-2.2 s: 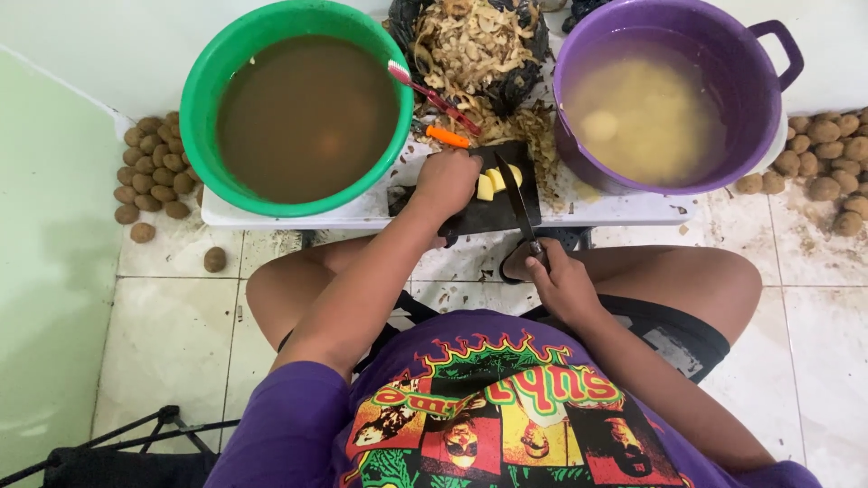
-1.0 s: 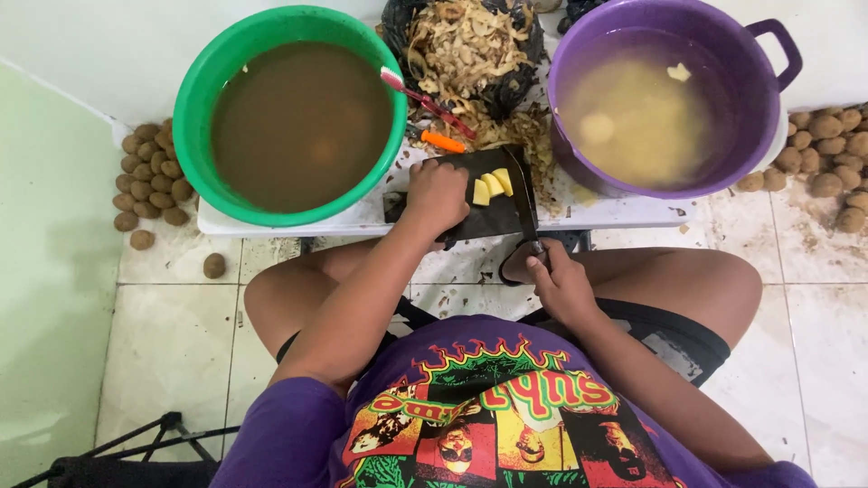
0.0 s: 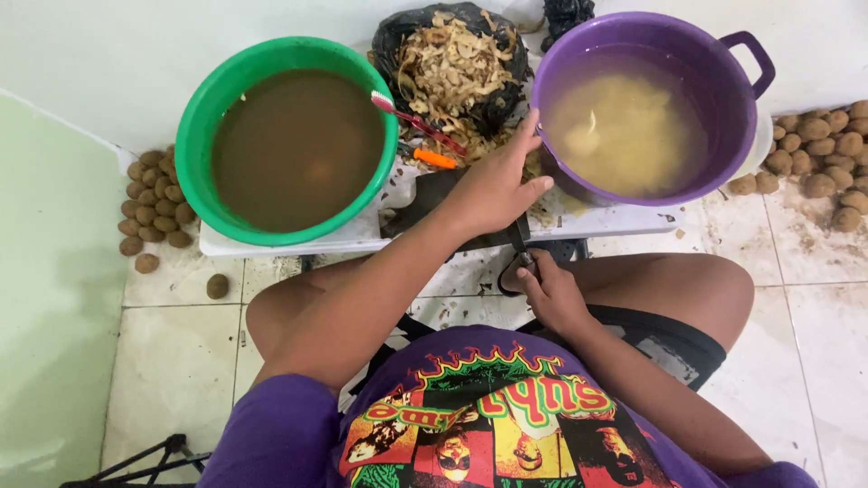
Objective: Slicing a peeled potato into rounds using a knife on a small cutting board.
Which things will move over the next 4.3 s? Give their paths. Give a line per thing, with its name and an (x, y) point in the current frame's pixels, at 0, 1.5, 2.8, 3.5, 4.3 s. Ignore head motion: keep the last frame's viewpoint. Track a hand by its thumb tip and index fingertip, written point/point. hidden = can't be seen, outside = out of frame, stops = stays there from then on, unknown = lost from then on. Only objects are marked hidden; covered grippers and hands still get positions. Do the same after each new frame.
black-bladed kitchen knife: (519, 241) (487, 242) (477, 238) (471, 231) (480, 250)
left hand: (544, 177)/(532, 107) (443, 229)/(439, 215) (448, 224)/(447, 211) stops
right hand: (525, 267)/(528, 255) (511, 293)/(517, 274) (499, 283)/(501, 260) (493, 276)/(497, 255) (502, 297)/(507, 278)

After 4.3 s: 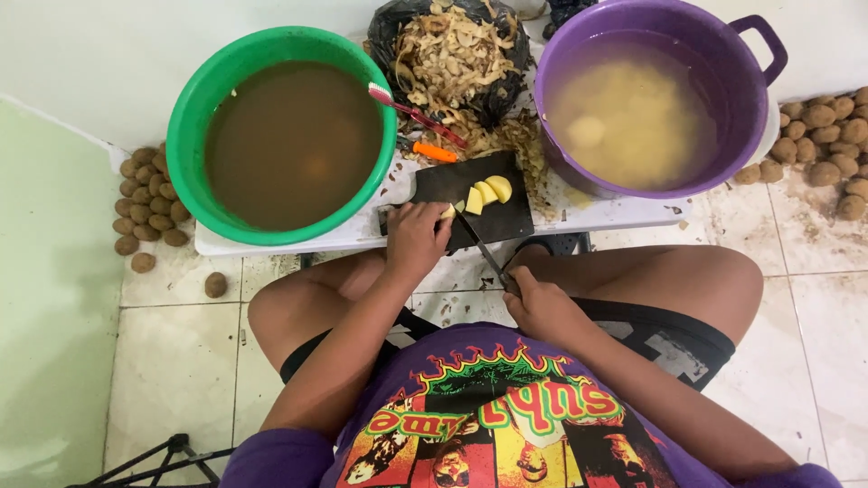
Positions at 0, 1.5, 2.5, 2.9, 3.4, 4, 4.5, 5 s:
black-bladed kitchen knife: (483, 249) (497, 239) (499, 235) (503, 241) (524, 276) (502, 248) (489, 247) (485, 240)
small peeled potato chunk: (448, 211) (440, 214) (440, 244) (440, 244) (440, 244) (446, 241) (450, 238) (456, 228)
thin potato slice: (458, 206) (445, 191) (446, 192) hidden hidden hidden hidden hidden
left hand: (448, 219)/(447, 209) (445, 220)/(452, 197) (442, 219)/(448, 200) (486, 225)/(490, 215) (546, 239)/(553, 236) (472, 236)/(475, 203) (455, 245)/(448, 219) (453, 240)/(452, 225)
right hand: (507, 298)/(512, 277) (519, 295)/(517, 274) (523, 302)/(527, 278) (524, 301)/(526, 276) (525, 298)/(527, 273) (523, 303)/(522, 279) (513, 302)/(516, 277) (509, 292)/(513, 269)

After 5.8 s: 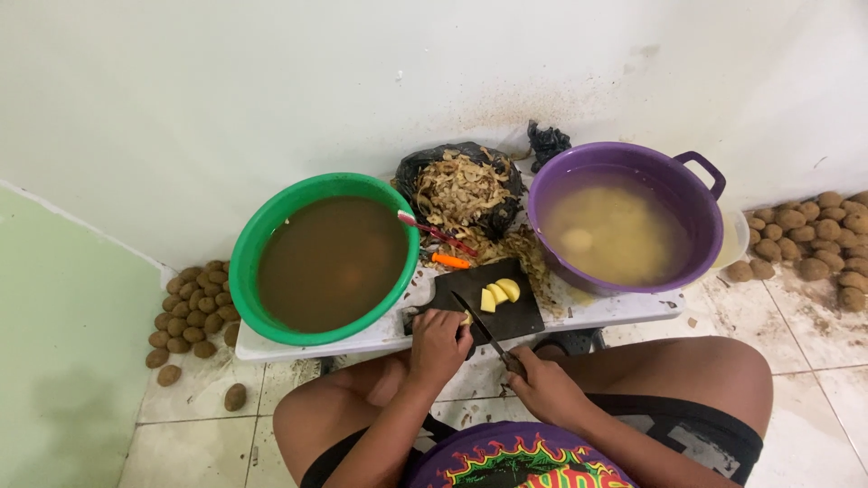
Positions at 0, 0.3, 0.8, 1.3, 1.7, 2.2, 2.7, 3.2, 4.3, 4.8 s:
black-bladed kitchen knife: (488, 336) (487, 336) (483, 325) (486, 325) (482, 313) (479, 312) (493, 335) (503, 353) (515, 315) (512, 316)
small peeled potato chunk: (465, 319) (465, 323) (462, 315) (471, 308) (471, 301) (467, 299) (464, 295) (457, 301) stops
blunt peeled potato wedge: (487, 301) (487, 301) (487, 301) (487, 301) (487, 301) (487, 301) (487, 301) (487, 301) (467, 287) (466, 289)
narrow peeled potato wedge: (496, 293) (496, 293) (496, 293) (496, 293) (496, 293) (496, 293) (496, 293) (496, 293) (474, 274) (475, 275)
rounded peeled potato wedge: (509, 289) (509, 289) (509, 289) (509, 289) (509, 289) (509, 289) (509, 289) (509, 289) (489, 281) (491, 286)
thin potato slice: hidden hidden hidden hidden hidden hidden (467, 297) (467, 297) hidden (488, 302)
left hand: (464, 330)/(465, 318) (462, 331)/(463, 315) (462, 323)/(461, 312) (467, 317)/(465, 317) (465, 309)/(462, 304) (461, 308)/(459, 302) (461, 303)/(460, 301) (462, 305)/(460, 293) (463, 303)/(459, 305) (478, 304)/(478, 303)
right hand: (512, 378)/(513, 357) (508, 379)/(511, 358) (508, 370)/(510, 345) (507, 365)/(511, 350) (503, 347)/(505, 330) (504, 351)/(505, 333) (517, 373)/(519, 355) (528, 390)/(531, 368) (533, 363)/(537, 346) (532, 368)/(535, 347)

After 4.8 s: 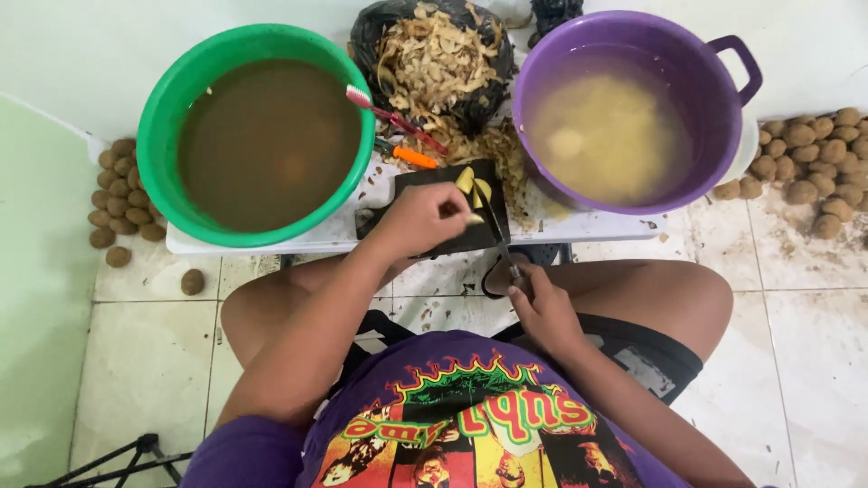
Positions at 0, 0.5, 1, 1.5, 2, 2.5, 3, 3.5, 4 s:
black-bladed kitchen knife: (499, 233) (501, 255) (491, 236) (481, 242) (474, 246) (478, 248) (466, 239) (467, 246) (451, 243)
small peeled potato chunk: (429, 230) (429, 230) (429, 230) (429, 230) (429, 230) (429, 230) (429, 230) (399, 218) (404, 219)
left hand: (461, 220)/(462, 219) (536, 203)/(531, 135) (413, 214)/(414, 199) (436, 227)/(438, 213) (510, 487)/outside (465, 450)/outside (434, 232)/(422, 204) (413, 227)/(412, 207) (418, 229)/(414, 219)
right hand: (513, 290)/(519, 268) (511, 292)/(517, 272) (506, 293)/(511, 270) (500, 295)/(506, 275) (494, 306)/(500, 282) (498, 306)/(503, 284) (489, 297)/(493, 276) (487, 298)/(492, 277) (474, 294)/(479, 272)

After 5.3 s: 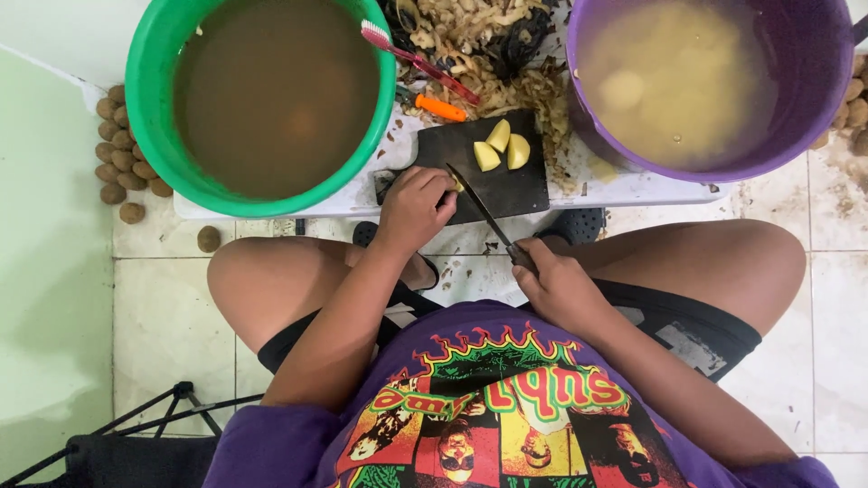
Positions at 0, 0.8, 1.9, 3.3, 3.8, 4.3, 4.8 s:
black-bladed kitchen knife: (487, 216) (493, 224) (480, 196) (498, 227) (497, 227) (498, 231) (521, 220)
left hand: (451, 188)/(453, 182) (449, 191)/(456, 166) (520, 254)/(522, 269) (456, 192)/(456, 195) (455, 193)/(455, 194) (454, 191)/(455, 191) (465, 192)/(460, 172)
right hand: (518, 268)/(517, 246) (524, 279)/(528, 250) (538, 279)/(537, 250) (535, 279)/(532, 254) (532, 282)/(529, 259) (523, 280)/(526, 254) (543, 275)/(549, 251)

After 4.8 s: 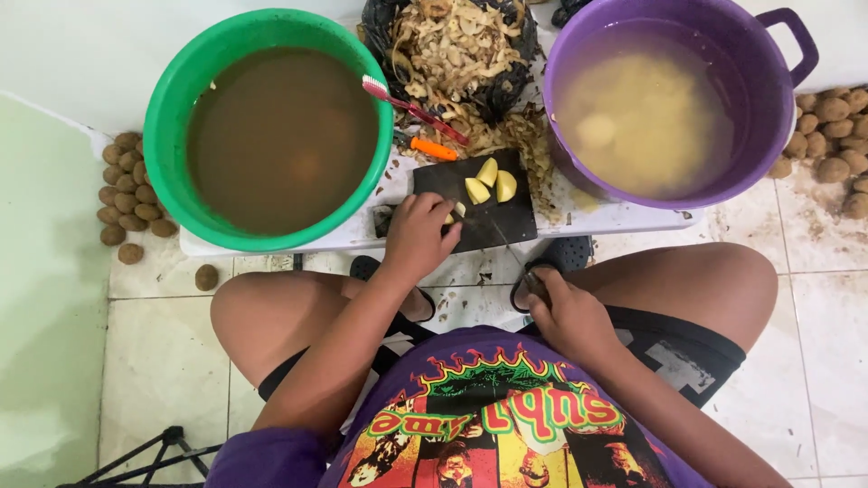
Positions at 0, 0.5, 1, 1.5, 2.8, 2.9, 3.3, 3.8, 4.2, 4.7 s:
black-bladed kitchen knife: (510, 248) (511, 233) (524, 230) (527, 235) (489, 257) stops
thin potato slice: (460, 209) (467, 218) (474, 226) (480, 234) (607, 62) (607, 62) (607, 62) (607, 62) hidden hidden
left hand: (457, 223)/(452, 204) (475, 229)/(467, 211) (470, 216)/(473, 205) (475, 223)/(479, 230) (448, 227)/(449, 223) stops
right hand: (533, 300)/(538, 277) (538, 293)/(541, 268) (546, 290)/(548, 267) (548, 291)/(549, 271) (518, 302)/(518, 279) (517, 303)/(518, 279) (519, 303)/(515, 280) (522, 311)/(521, 289) stops

